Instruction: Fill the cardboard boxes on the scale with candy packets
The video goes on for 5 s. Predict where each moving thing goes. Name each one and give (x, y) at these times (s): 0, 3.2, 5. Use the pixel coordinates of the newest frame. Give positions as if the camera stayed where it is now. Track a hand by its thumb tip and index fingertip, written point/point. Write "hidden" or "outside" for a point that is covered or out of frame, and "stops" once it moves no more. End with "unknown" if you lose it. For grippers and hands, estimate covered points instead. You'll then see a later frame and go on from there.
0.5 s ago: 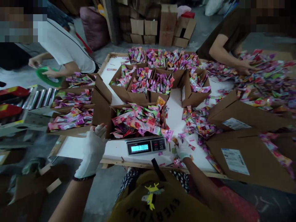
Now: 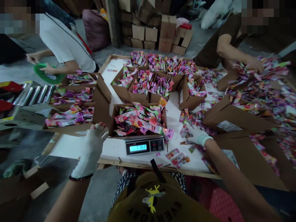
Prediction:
cardboard box of candy: (162, 88) (178, 103) (135, 123)
left hand: (95, 127)/(102, 126) (158, 99)/(158, 100) (85, 149)/(90, 148)
right hand: (187, 137)/(185, 127) (188, 115)/(186, 115) (139, 123)/(142, 121)

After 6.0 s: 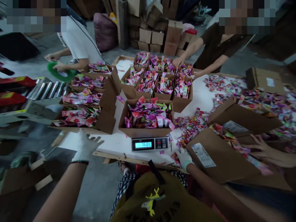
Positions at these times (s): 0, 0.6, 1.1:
orange and pink candy packets: hidden (180, 115) (196, 103)
left hand: (83, 129)/(93, 132) (107, 145)/(109, 144) (104, 148)/(105, 146)
right hand: (180, 158)/(176, 152) (176, 123)/(181, 122) (191, 106)/(191, 106)

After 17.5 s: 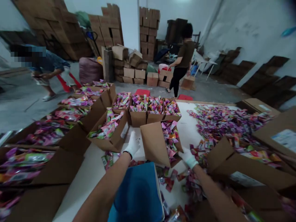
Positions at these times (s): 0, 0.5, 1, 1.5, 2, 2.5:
cardboard box of candy: hidden (157, 153) outside outside stops

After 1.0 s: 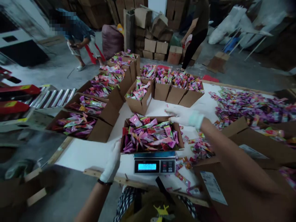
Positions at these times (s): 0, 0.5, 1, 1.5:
cardboard box of candy: (151, 134) (150, 148) stops
left hand: (119, 140)/(121, 138) (104, 161)/(108, 156) (101, 169)/(106, 164) (107, 163)/(111, 158)
right hand: (171, 116)/(167, 108) (169, 132)/(163, 123) (156, 135)/(151, 130) (171, 126)/(166, 120)

